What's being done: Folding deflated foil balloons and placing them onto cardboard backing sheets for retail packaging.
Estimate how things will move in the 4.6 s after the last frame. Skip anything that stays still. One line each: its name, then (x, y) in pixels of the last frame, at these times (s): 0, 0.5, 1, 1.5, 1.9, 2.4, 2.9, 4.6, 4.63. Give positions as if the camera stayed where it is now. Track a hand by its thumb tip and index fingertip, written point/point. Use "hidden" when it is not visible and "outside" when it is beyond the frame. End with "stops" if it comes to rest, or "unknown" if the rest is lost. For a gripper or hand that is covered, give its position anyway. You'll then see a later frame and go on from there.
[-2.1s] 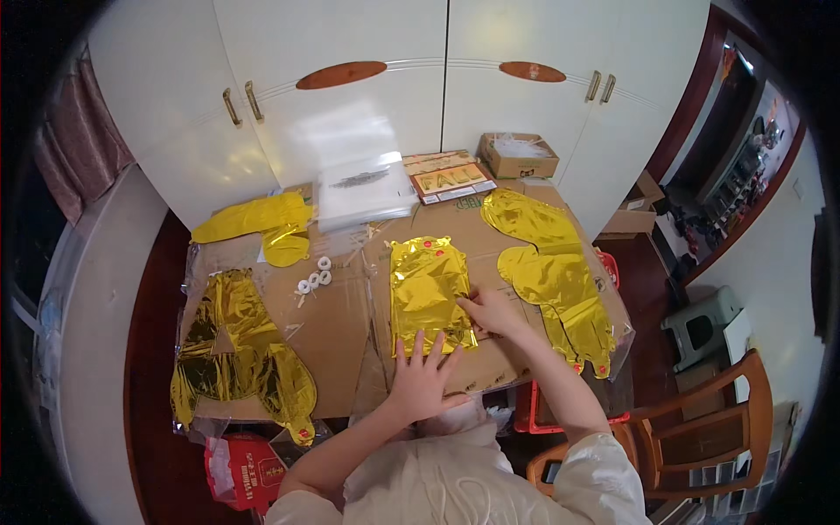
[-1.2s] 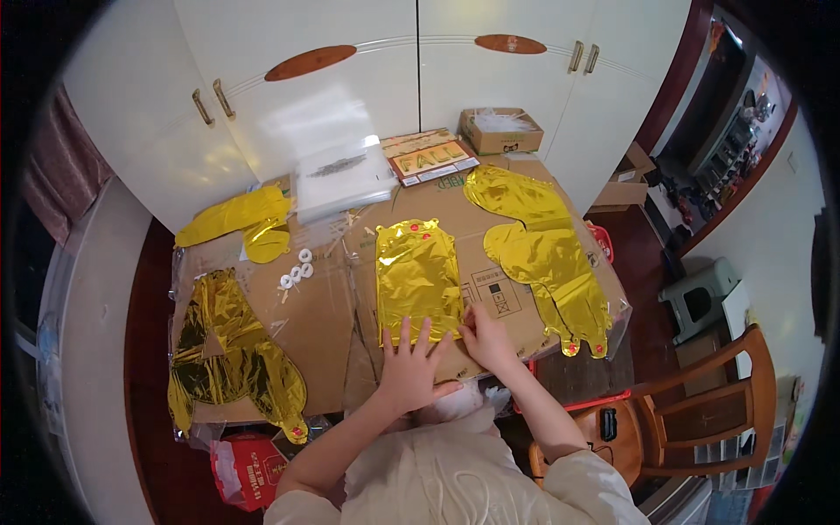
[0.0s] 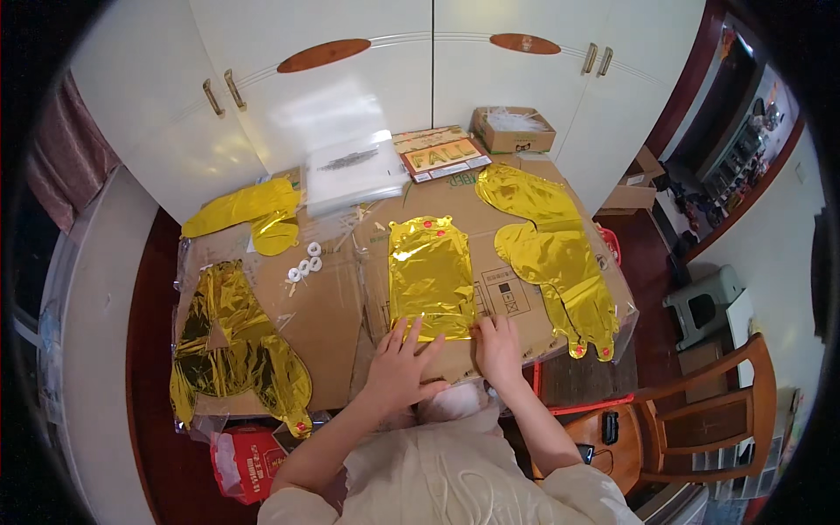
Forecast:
folded gold foil balloon bundle: (430, 278) (431, 278) (431, 279) (431, 277) (432, 278) (434, 285) (447, 299) (448, 310) (446, 311)
right hand: (480, 333)/(479, 323) (481, 337)/(485, 327) (476, 333)/(483, 329) (443, 361)/(451, 327) (448, 360)/(457, 327) (451, 373)/(455, 342) (440, 319)/(423, 289) (481, 287)/(473, 278) (482, 292)/(474, 283)

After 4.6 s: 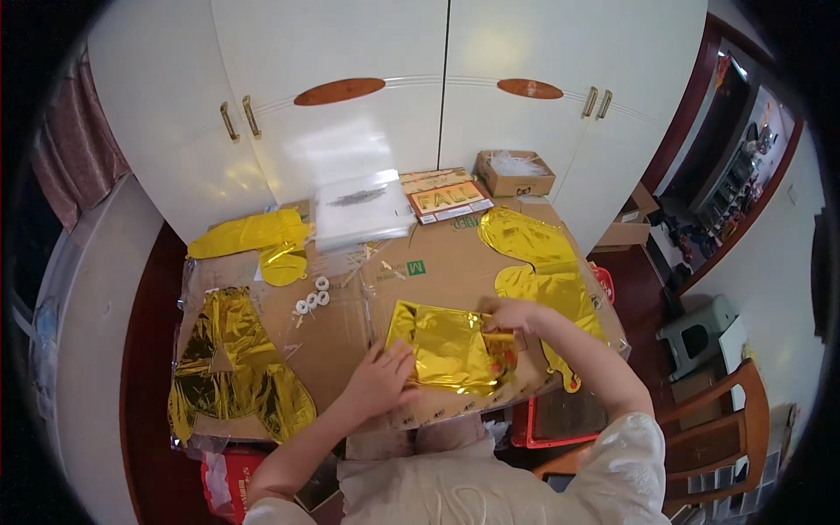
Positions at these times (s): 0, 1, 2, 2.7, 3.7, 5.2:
folded gold foil balloon bundle: (448, 348) (420, 364) (414, 358) (412, 361) (413, 357) (410, 364)
left hand: (418, 394)/(410, 357) (408, 421)/(411, 402) (390, 375)/(373, 365) (391, 377)/(368, 370) (459, 421)/(444, 375) (396, 401)/(378, 385)
right hand: (482, 330)/(474, 321) (493, 385)/(477, 365) (454, 361)/(460, 346) (456, 361)/(454, 354) (456, 366)/(453, 358) (422, 373)/(414, 339)

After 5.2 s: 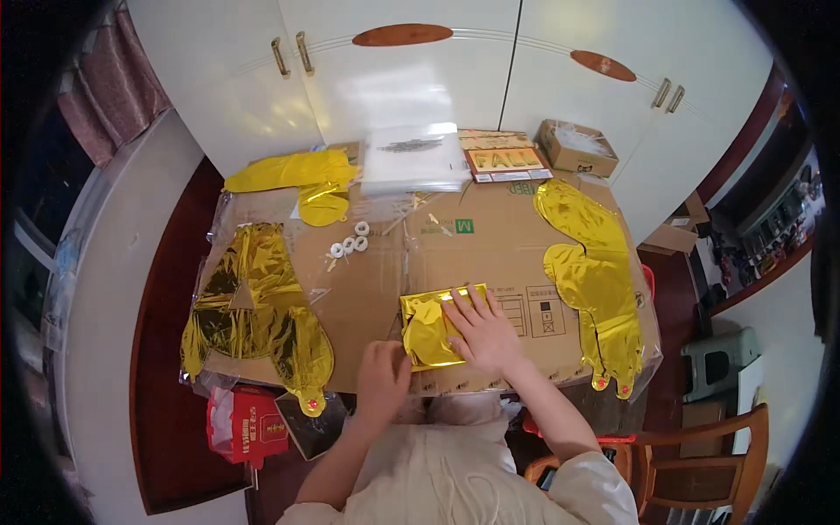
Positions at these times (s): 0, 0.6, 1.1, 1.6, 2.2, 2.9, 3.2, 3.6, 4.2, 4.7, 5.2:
folded gold foil balloon bundle: (440, 327) (443, 324) (444, 321) (444, 321) (453, 360) (451, 315) (452, 320) (455, 323) (453, 328) (442, 340) (443, 342)
left hand: (418, 364)/(403, 344) (414, 330)/(405, 332) (447, 357)/(431, 324) (476, 385)/(447, 323) (436, 401)/(443, 368) (419, 306)/(424, 296) (420, 307)/(428, 303) (417, 304)/(430, 311) (428, 318)/(437, 314) (444, 317)/(444, 314) (442, 316)/(435, 317)
right hand: (450, 338)/(449, 301) (452, 335)/(453, 298) (454, 335)/(455, 298) (457, 337)/(457, 299) (472, 404)/(463, 354) (485, 300)/(475, 301) (496, 287)/(492, 285) (494, 284)/(489, 286) (495, 309)/(489, 305) (466, 290)/(468, 297) (471, 293)/(469, 292)

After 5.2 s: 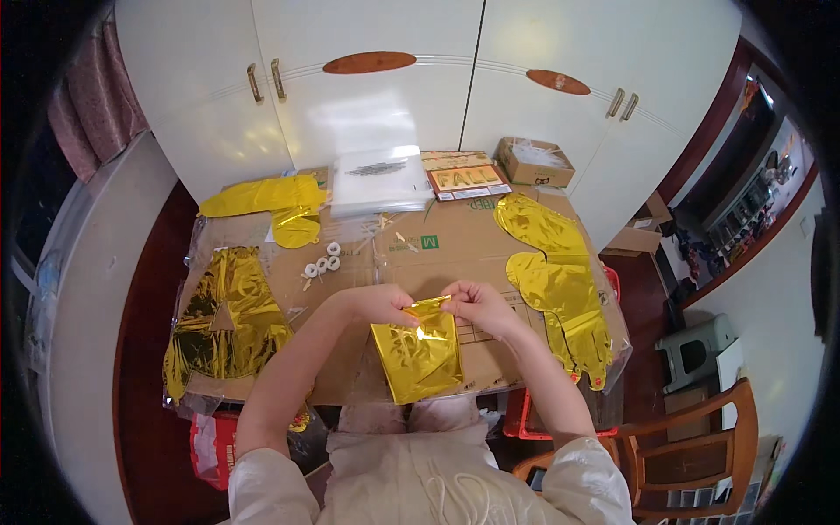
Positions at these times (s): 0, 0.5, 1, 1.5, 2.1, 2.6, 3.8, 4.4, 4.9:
folded gold foil balloon bundle: (419, 350) (416, 297) (399, 305) (397, 310) (423, 328) (418, 327) (421, 313) stops
left hand: (416, 326)/(409, 328) (389, 316)/(401, 295) (377, 316)/(377, 295) (375, 319)/(373, 295) (388, 334)/(409, 325) (367, 322)/(396, 296) (414, 304)/(410, 270) (415, 304)/(417, 275) (415, 306)/(417, 276)
right hand: (442, 303)/(440, 302) (460, 289)/(462, 281) (462, 316)/(446, 313) (454, 322)/(446, 319) (466, 310)/(454, 300) (460, 313)/(450, 301) (450, 302)/(458, 279) (448, 305)/(452, 284) (453, 293)/(453, 272)

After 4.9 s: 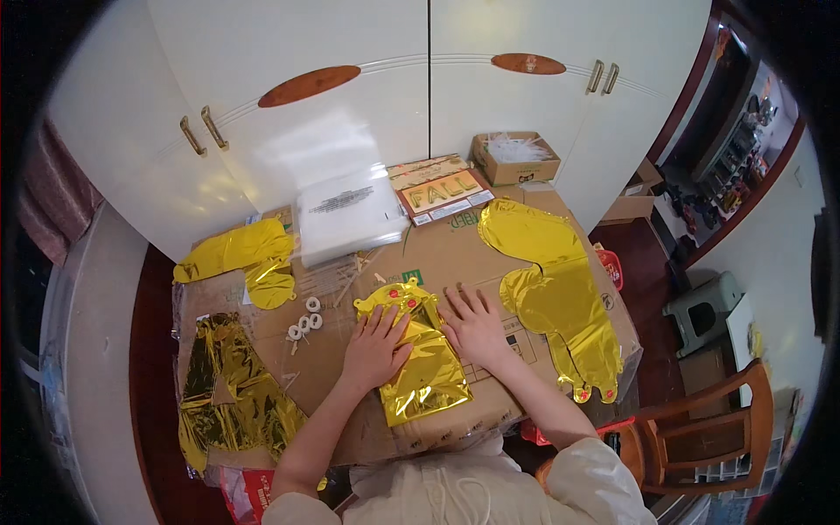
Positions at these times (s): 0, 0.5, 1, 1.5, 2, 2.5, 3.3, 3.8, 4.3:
left hand: (409, 347)/(405, 314) (410, 346)/(404, 312) (410, 348)/(395, 307) (412, 349)/(399, 308) (412, 349)/(406, 314) (413, 350)/(402, 312) (413, 350)/(405, 314) (411, 347)/(404, 313) (372, 328)/(355, 321)
right hand: (446, 326)/(442, 303) (439, 320)/(439, 300) (435, 322)/(433, 304) (435, 317)/(433, 304) (444, 309)/(439, 293) (450, 319)/(445, 306) (450, 325)/(446, 300) (438, 358)/(421, 337) (439, 357)/(422, 335)

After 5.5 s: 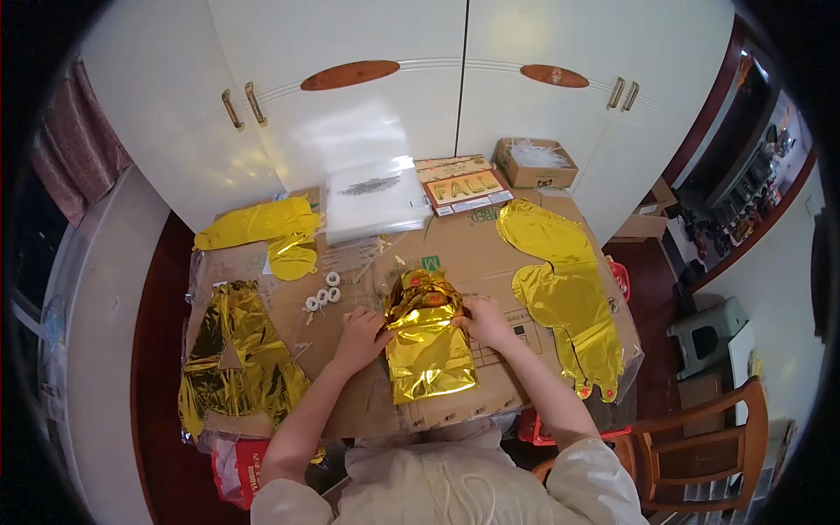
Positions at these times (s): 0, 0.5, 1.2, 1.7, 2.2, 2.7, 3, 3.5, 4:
right hand: (453, 322)/(457, 309) (460, 320)/(459, 309) (435, 379)/(416, 356) (431, 378)/(411, 360) (427, 382)/(419, 340) (445, 348)/(448, 322) (451, 341)/(453, 318) (447, 344)/(451, 317) (446, 343)/(451, 308)

